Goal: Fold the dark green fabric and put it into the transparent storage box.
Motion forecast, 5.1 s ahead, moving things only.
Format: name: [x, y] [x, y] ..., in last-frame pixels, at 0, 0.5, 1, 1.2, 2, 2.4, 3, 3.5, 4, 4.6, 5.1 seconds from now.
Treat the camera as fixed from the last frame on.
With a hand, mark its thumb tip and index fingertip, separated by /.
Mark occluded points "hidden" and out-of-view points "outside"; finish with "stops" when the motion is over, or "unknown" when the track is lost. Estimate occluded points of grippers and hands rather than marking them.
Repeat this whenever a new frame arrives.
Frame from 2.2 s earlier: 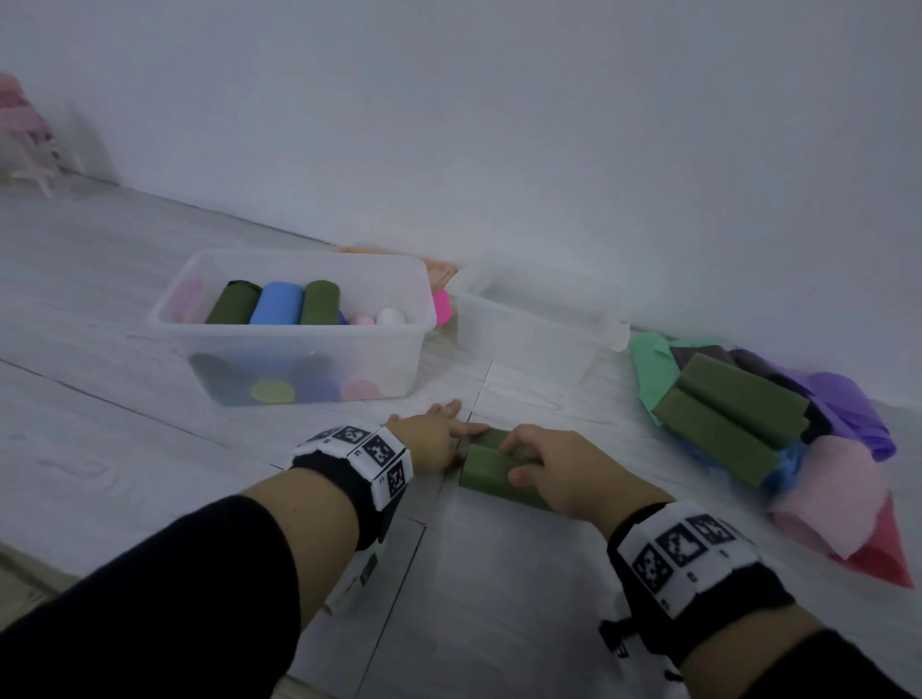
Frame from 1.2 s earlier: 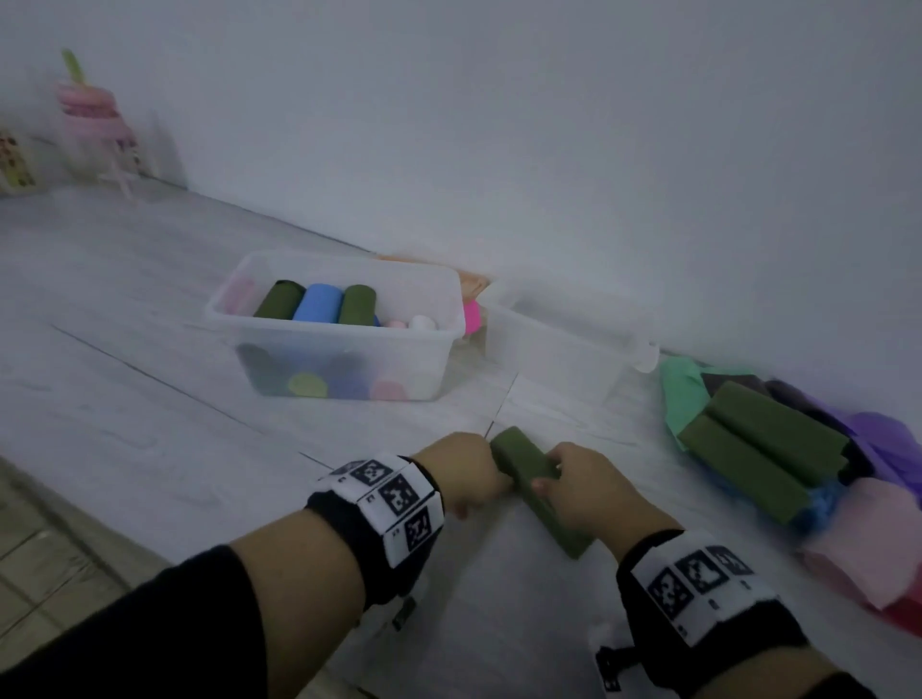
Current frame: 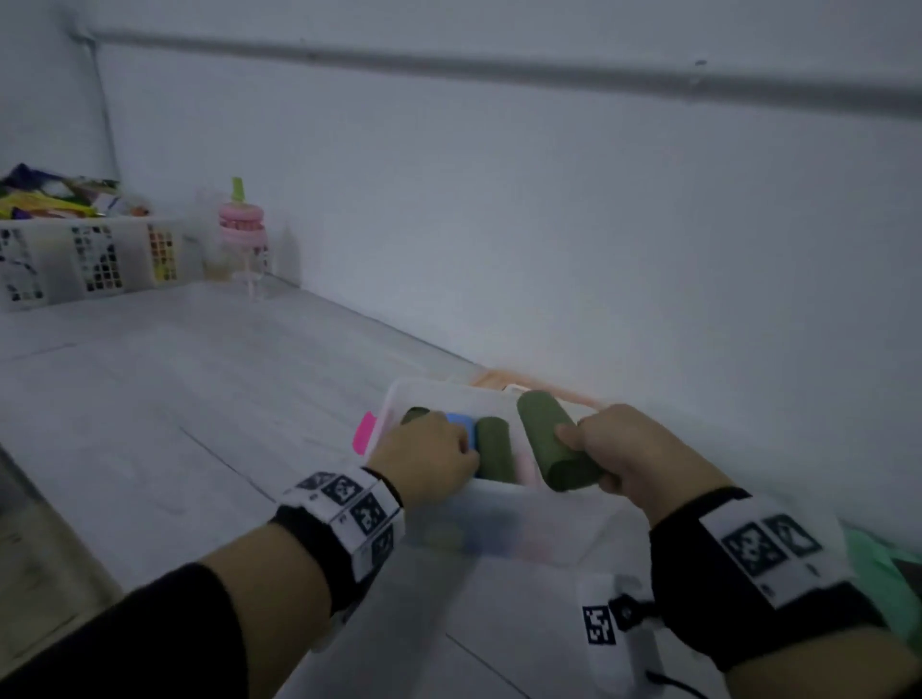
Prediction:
dark green fabric: [555, 440] [521, 457] [521, 445] stops
dark green fabric: outside outside outside outside outside outside outside [845, 671] [748, 643] [749, 608] [728, 610]
left hand: [469, 450]/[463, 454] [463, 450]/[461, 455] [471, 444]/[468, 435] [674, 468]/[663, 442] outside/[849, 688] outside/[843, 680] outside [816, 626]/[861, 665] [763, 553]/[752, 548] [756, 371]/[754, 365] [770, 487]/[737, 461]
right hand: [556, 423]/[571, 443] [530, 457]/[531, 476] [635, 466]/[631, 437] [768, 556]/[770, 527] outside outside outside outside/[852, 656] outside outside outside

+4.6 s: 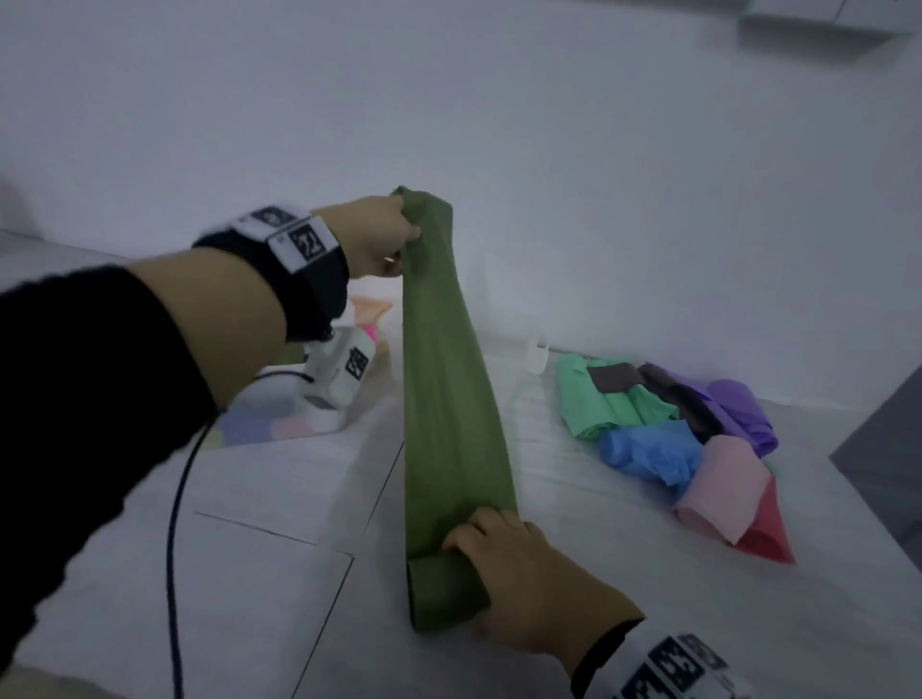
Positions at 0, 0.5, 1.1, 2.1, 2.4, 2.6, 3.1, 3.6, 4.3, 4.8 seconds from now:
dark green fabric: [451, 418] [445, 425] [459, 488] [461, 477] [463, 475] [464, 468] [456, 482] [453, 482] [462, 494] [473, 518]
left hand: [418, 229]/[425, 226] [442, 322]/[432, 310] [442, 521]/[435, 455] [432, 516]/[433, 457] [427, 519]/[438, 461] [428, 514]/[437, 459] [431, 517]/[433, 453] [431, 517]/[435, 453] [425, 506]/[429, 454] [433, 513]/[434, 455]
right hand: [474, 603]/[438, 540] [462, 560]/[431, 528] [426, 636]/[425, 585] [451, 601]/[436, 559] [449, 562]/[446, 556] [435, 612]/[451, 553] [449, 578]/[448, 565] [470, 643]/[441, 572] [440, 596]/[453, 543] [468, 566]/[463, 557]

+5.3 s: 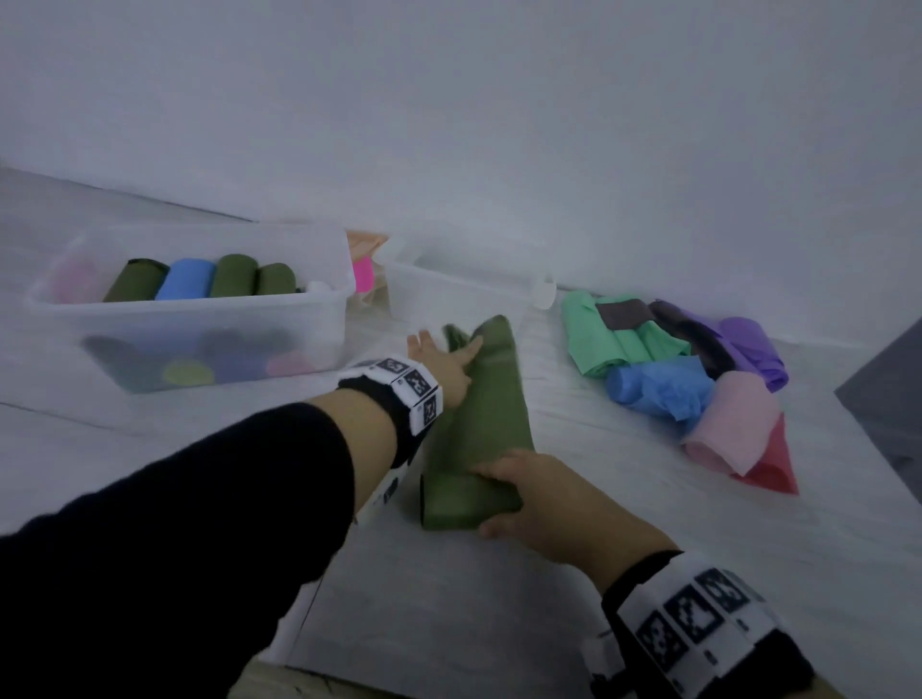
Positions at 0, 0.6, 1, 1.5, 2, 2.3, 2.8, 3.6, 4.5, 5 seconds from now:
dark green fabric: [481, 429] [463, 453] [468, 457] [463, 449] [469, 449] [464, 446] [468, 448] [460, 440] [469, 457] [462, 439]
left hand: [464, 377]/[473, 334] [444, 444]/[442, 386] [438, 459]/[444, 390] [437, 457]/[444, 389] [437, 450]/[452, 399] [439, 450]/[446, 393] [435, 443]/[444, 392] [425, 426]/[437, 387] [426, 428]/[453, 402] [415, 431]/[450, 396]
right hand: [471, 530]/[460, 466] [483, 529]/[462, 488] [476, 504]/[465, 489] [495, 531]/[470, 472] [483, 480]/[477, 458] [463, 477]/[485, 464] [487, 489]/[475, 448] [468, 470]/[474, 440] [472, 450]/[467, 435] [476, 459]/[468, 425]

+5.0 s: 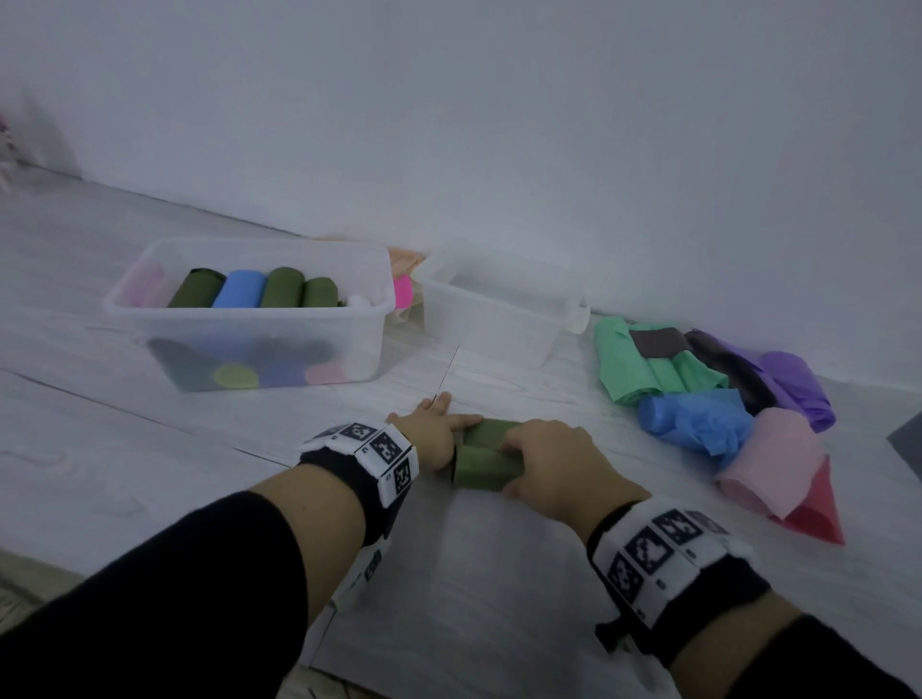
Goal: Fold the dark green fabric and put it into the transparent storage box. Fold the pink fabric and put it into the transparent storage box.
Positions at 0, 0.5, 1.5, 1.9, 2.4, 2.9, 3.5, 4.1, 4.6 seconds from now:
dark green fabric: [488, 458] [495, 457] [444, 440] [302, 319] [344, 263] [351, 292] [339, 290] [349, 289] [349, 289]
left hand: [442, 447]/[478, 414] [448, 451]/[481, 418] [454, 393]/[442, 395] [312, 252]/[288, 223] [272, 288]/[285, 287] [280, 311]/[285, 315] [270, 310]/[285, 320] [451, 303]/[460, 289] [611, 500]/[586, 461]
right hand: [502, 480]/[495, 445] [503, 447]/[500, 435] [432, 436]/[434, 441] [297, 327]/[291, 310] [335, 264]/[347, 223] [343, 300]/[359, 281] [330, 273]/[344, 298] [498, 377]/[504, 363] [755, 477]/[762, 457]

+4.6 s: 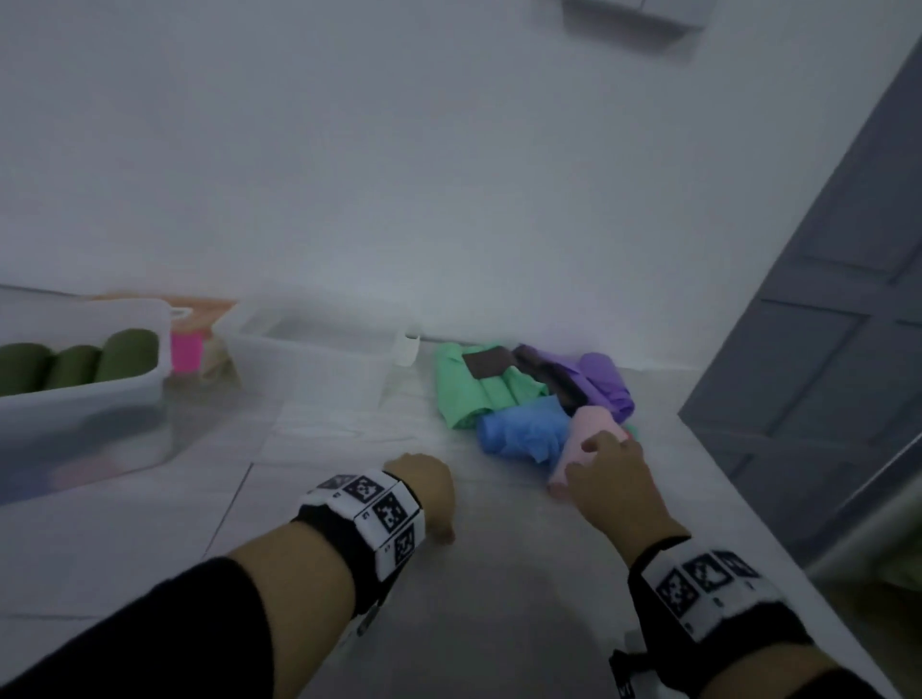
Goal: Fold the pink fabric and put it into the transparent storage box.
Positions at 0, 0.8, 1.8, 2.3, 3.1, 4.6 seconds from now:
pink fabric: [586, 444] [544, 519] [423, 477] [266, 398] [252, 476] [245, 470]
left hand: [454, 533]/[430, 496] [456, 557]/[438, 478] [403, 342]/[410, 349] [236, 163]/[200, 162] [295, 526]/[283, 460] [272, 544]/[285, 461]
right hand: [572, 476]/[578, 455] [508, 532]/[535, 516] [466, 587]/[424, 532] [342, 596]/[304, 553] [321, 608]/[285, 584] [290, 654]/[274, 579]

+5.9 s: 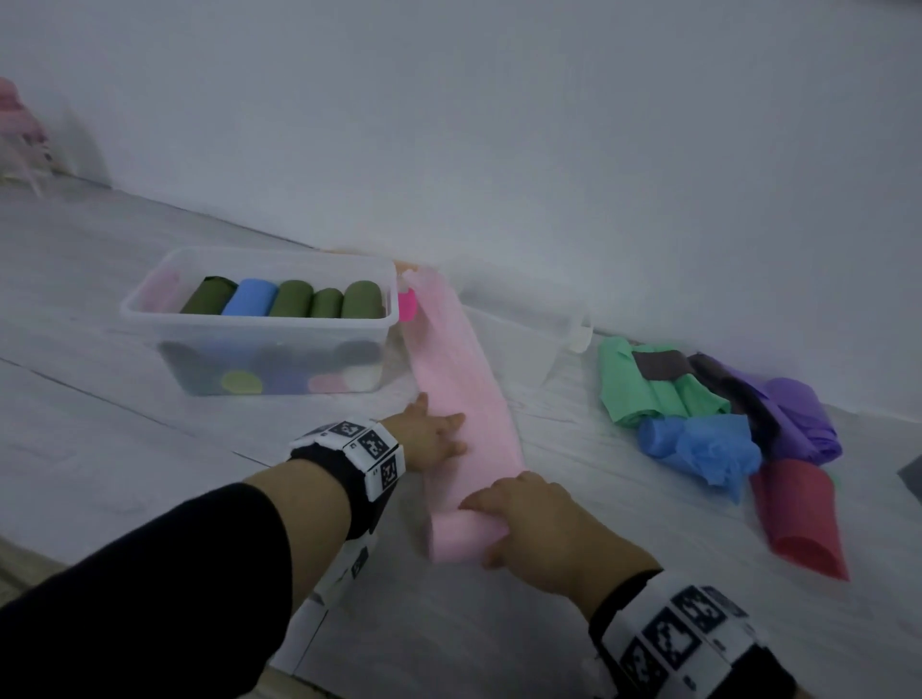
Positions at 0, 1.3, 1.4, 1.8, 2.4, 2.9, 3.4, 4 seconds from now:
pink fabric: [465, 418] [483, 441] [484, 440] [480, 437] [475, 443] [480, 462] [479, 458] [484, 472]
left hand: [450, 445]/[457, 421] [459, 456]/[466, 418] [464, 458]/[470, 414] [463, 458]/[469, 415] [440, 446]/[459, 435] [455, 462]/[463, 417] [463, 456]/[462, 415] [463, 472]/[470, 420]
right hand: [479, 551]/[453, 498] [497, 534]/[495, 502] [492, 521]/[492, 501] [485, 496]/[475, 483] [497, 527]/[475, 490] [492, 503]/[486, 489] [491, 536]/[482, 488] [492, 497]/[489, 487]

